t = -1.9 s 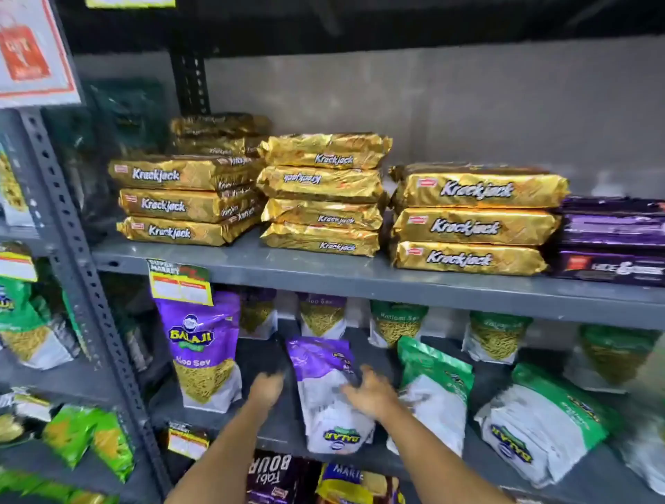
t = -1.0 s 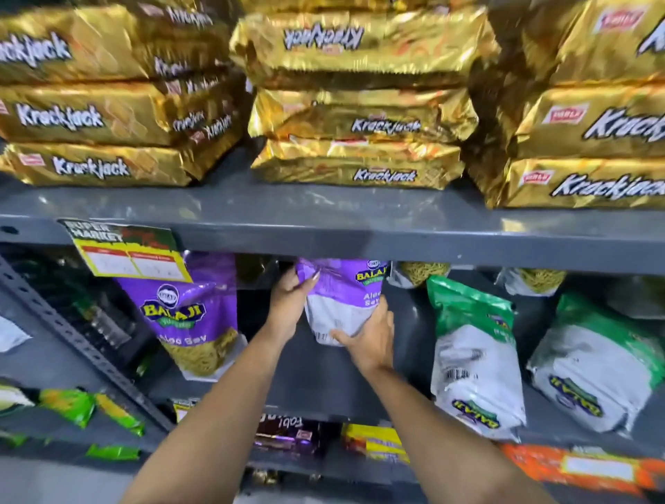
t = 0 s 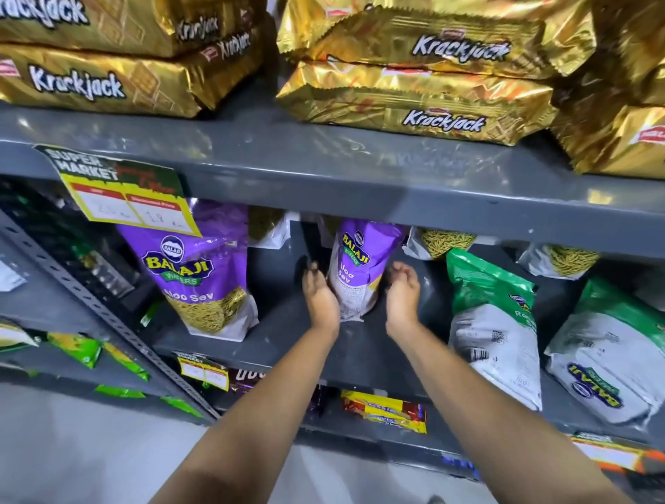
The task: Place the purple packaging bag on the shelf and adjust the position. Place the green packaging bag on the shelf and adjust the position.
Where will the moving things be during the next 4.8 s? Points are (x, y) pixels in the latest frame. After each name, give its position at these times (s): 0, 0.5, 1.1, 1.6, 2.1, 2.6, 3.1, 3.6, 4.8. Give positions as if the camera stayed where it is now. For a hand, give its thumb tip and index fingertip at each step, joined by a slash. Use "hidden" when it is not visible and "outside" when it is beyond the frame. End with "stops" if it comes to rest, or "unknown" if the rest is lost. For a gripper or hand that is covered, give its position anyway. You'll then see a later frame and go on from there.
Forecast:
purple Balaji Aloo Sev bag: (362, 265) (350, 256) (348, 252) (350, 269) stops
green Balaji Ratlami Sev bag: (494, 327) (494, 327) (494, 327) (494, 327) (488, 332) (487, 322) (493, 284) (499, 281) (485, 274)
left hand: (322, 276)/(322, 268) (358, 324)/(313, 271) (350, 312)/(328, 264) (346, 340)/(328, 280) (455, 352)/(427, 339) (485, 359)/(469, 351) (472, 325)/(450, 283) (467, 314)/(449, 298) (497, 339)/(446, 277)
right hand: (393, 274)/(386, 267) (374, 298)/(370, 269) (400, 218)/(409, 222) (401, 238)/(402, 241) (531, 294)/(532, 288) (507, 291)/(505, 283) (539, 243)/(555, 224) (574, 243)/(530, 245) (496, 305)/(494, 294)

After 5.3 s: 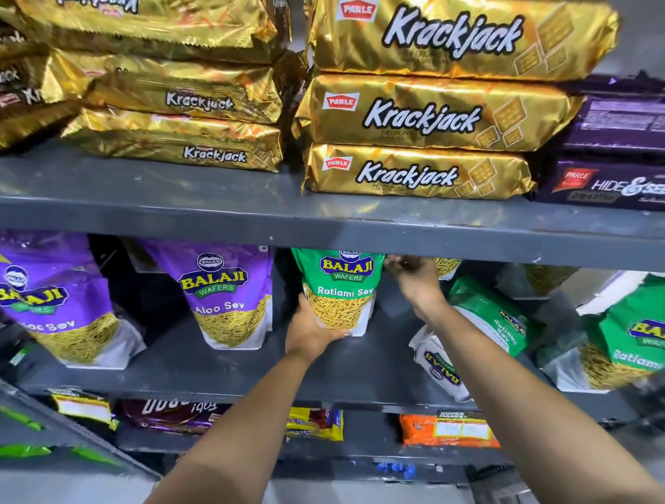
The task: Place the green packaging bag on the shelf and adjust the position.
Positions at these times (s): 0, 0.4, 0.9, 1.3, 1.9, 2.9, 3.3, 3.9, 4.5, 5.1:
green Balaji Ratlami Sev bag: (482, 335) (482, 335) (482, 335) (477, 339) (471, 314) (475, 307) (476, 309) (449, 295) (469, 302) (481, 313)
left hand: (355, 333)/(316, 300) (354, 340)/(316, 306) (351, 345)/(299, 306) (438, 313)/(420, 326) (443, 357)/(423, 336) (439, 326)/(427, 313) (479, 383)/(469, 354) (484, 363)/(417, 307) (481, 366)/(431, 316) (484, 382)/(437, 332)
right hand: (384, 263)/(387, 257) (400, 270)/(392, 264) (439, 283)/(440, 270) (494, 350)/(504, 353) (491, 329)/(498, 313) (514, 338)/(486, 336) (486, 289)/(482, 289) (487, 328)/(479, 319) (530, 285)/(534, 281) (548, 300)/(550, 298)

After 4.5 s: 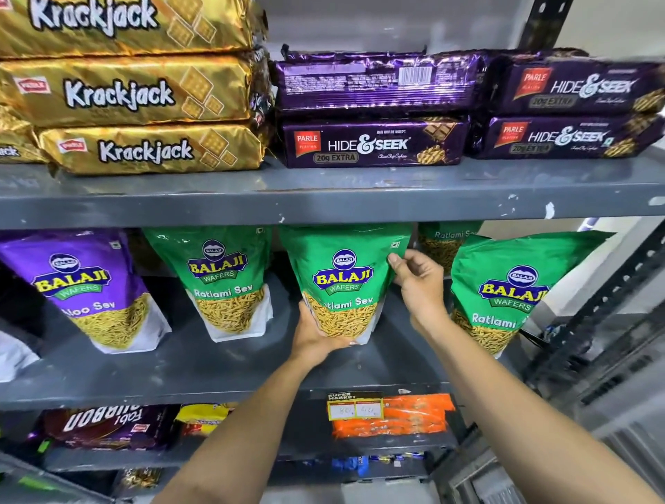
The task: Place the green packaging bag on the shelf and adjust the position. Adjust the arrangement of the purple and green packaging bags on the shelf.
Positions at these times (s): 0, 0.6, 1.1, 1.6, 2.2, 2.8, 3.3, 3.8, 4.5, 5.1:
purple Balaji Aloo Sev bag: (85, 289) (85, 289) (85, 289) (85, 289) (85, 289) (85, 289) (85, 289) (80, 288) (62, 305) (62, 304)
green Balaji Ratlami Sev bag: (219, 279) (219, 279) (219, 279) (219, 279) (215, 288) (213, 298) (211, 296) (201, 299) stops
green Balaji Ratlami Sev bag: (343, 283) (350, 291) (351, 295) (360, 296) stops
left hand: (358, 343)/(320, 301) (362, 359)/(323, 316) (360, 359)/(322, 315) (257, 343)/(191, 326) (228, 338)/(202, 299) (221, 358)/(196, 312) (220, 360)/(194, 312) (111, 342)/(74, 292) (76, 352)/(67, 305) (79, 349)/(80, 300)
right hand: (389, 259)/(386, 254) (398, 270)/(394, 267) (397, 272)/(393, 272) (313, 332)/(301, 319) (216, 321)/(245, 292) (211, 340)/(244, 305) (211, 344)/(249, 304) (79, 330)/(125, 292) (81, 329)/(106, 314) (88, 325)/(103, 311)

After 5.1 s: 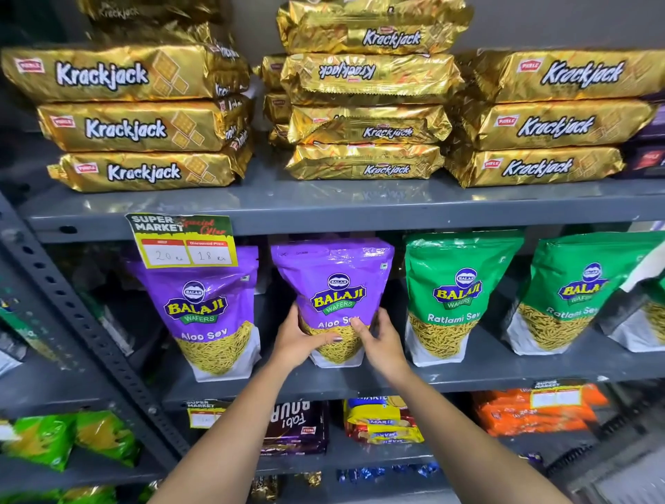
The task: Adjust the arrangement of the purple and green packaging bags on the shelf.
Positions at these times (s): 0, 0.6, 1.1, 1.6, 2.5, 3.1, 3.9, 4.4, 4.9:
purple Balaji Aloo Sev bag: (204, 313) (204, 313) (205, 309) (202, 308) (212, 324) stops
left hand: (342, 342)/(317, 301) (247, 368)/(171, 348) (245, 360)/(166, 327) (242, 354)/(163, 327) (328, 356)/(292, 310) (371, 390)/(348, 364) (590, 323)/(535, 309) (571, 322)/(537, 306) (480, 353)/(403, 312)
right hand: (351, 319)/(357, 308) (295, 370)/(296, 355) (214, 293)/(225, 281) (221, 276)/(220, 272) (333, 338)/(352, 313) (441, 361)/(442, 349) (595, 330)/(617, 302) (588, 329)/(607, 299) (490, 339)/(486, 310)

